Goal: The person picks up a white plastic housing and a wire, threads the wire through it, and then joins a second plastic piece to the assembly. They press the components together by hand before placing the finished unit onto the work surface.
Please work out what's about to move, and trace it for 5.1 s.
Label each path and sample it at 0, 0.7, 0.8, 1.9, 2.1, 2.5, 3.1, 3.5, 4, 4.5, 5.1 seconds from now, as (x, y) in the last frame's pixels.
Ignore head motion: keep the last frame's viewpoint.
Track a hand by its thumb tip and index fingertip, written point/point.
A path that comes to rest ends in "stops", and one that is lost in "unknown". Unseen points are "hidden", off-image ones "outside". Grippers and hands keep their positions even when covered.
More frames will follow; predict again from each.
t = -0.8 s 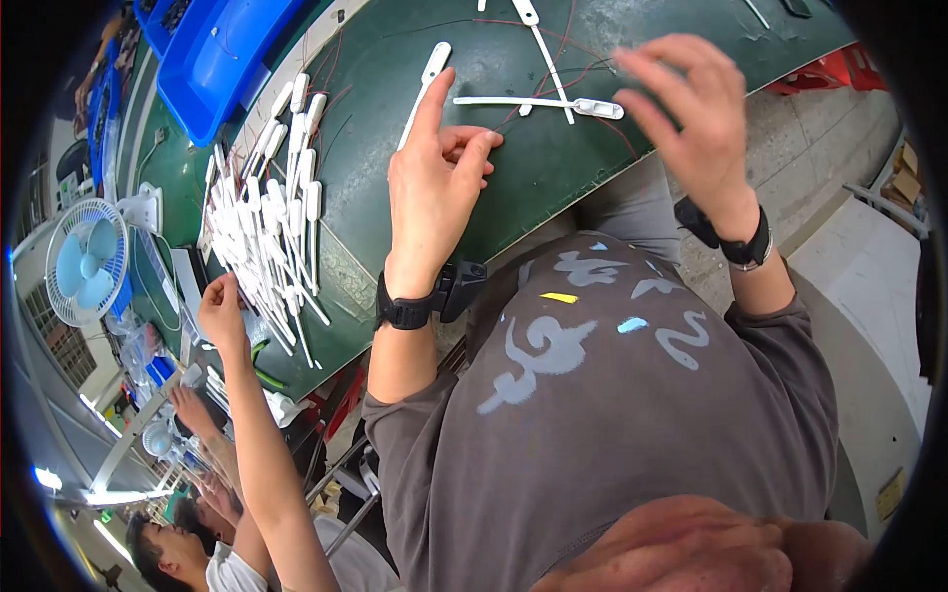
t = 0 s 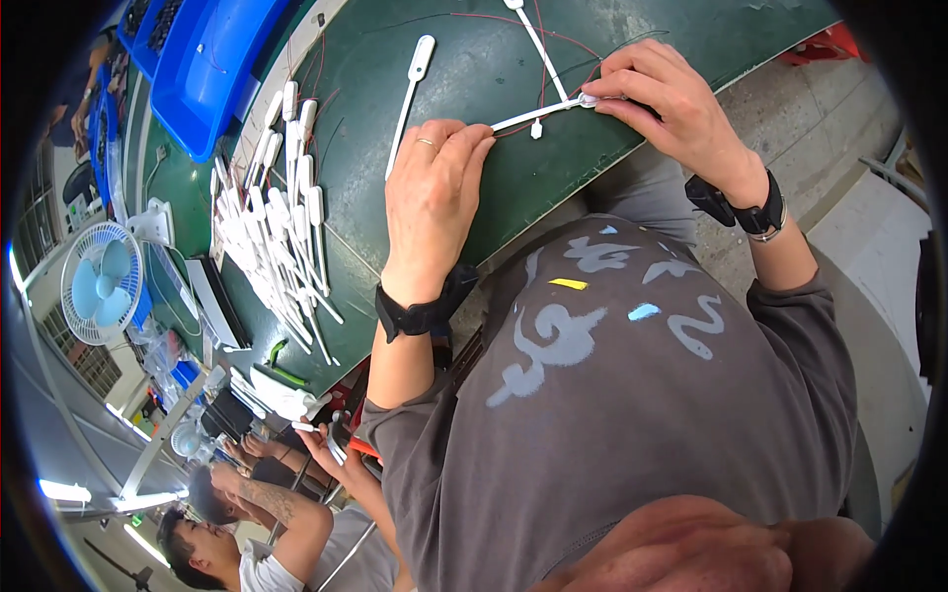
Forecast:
white plastic housing with long stem and red wire: (555, 108) (638, 141) (613, 98) (577, 110) (582, 105) (573, 119) (561, 119) (555, 121) (553, 123) (554, 123) (573, 115)
red and black wire with small white round cap: (542, 81) (542, 81) (542, 81) (542, 81) (545, 83) (463, 78) (427, 94) stops
left hand: (487, 147)/(482, 134) (553, 139)/(550, 126) (531, 125)/(525, 117) (517, 141)/(512, 123) (527, 138)/(520, 114) (452, 129)/(449, 106) (511, 149)/(514, 136) (508, 156)/(519, 137) (517, 178)/(525, 141) (514, 175)/(529, 138) (540, 137)/(544, 124)
right hand: (607, 104)/(598, 90) (717, 140)/(707, 122) (662, 102)/(653, 85) (604, 108)/(599, 96) (611, 100)/(610, 89) (600, 109)/(598, 98) (590, 115)/(587, 106) (606, 122)/(578, 110) (619, 134)/(580, 116) (613, 152)/(572, 123) (635, 138)/(600, 112)

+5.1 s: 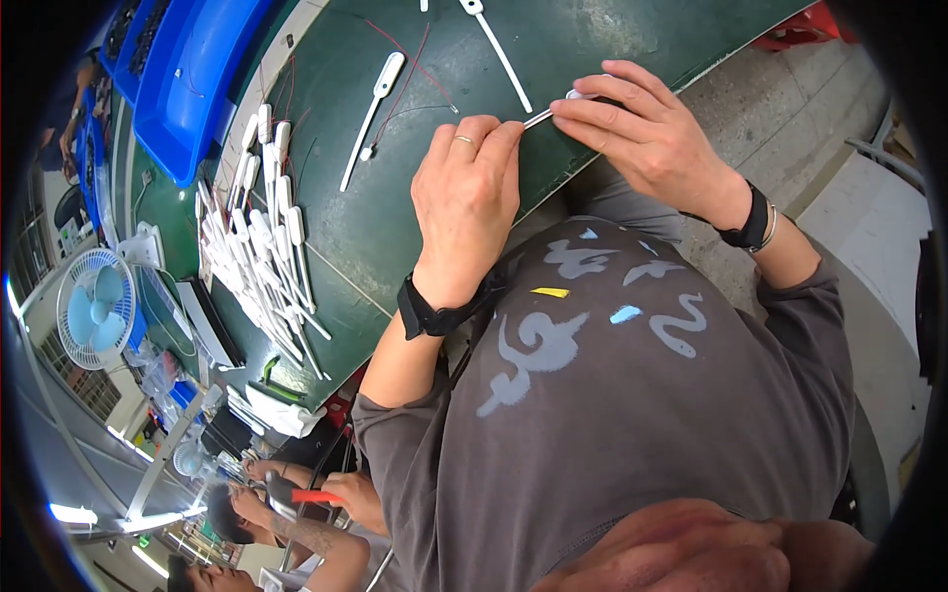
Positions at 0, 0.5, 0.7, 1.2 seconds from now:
white plastic housing with long stem and red wire: (539, 118) (549, 110) (556, 109) (565, 105)
left hand: (509, 144)/(512, 130) (527, 158)/(543, 116) (530, 158)/(543, 118) (555, 121)/(551, 105)
right hand: (606, 137)/(567, 113) (607, 129)/(578, 113) (611, 118)/(590, 99) (599, 106)/(594, 95)

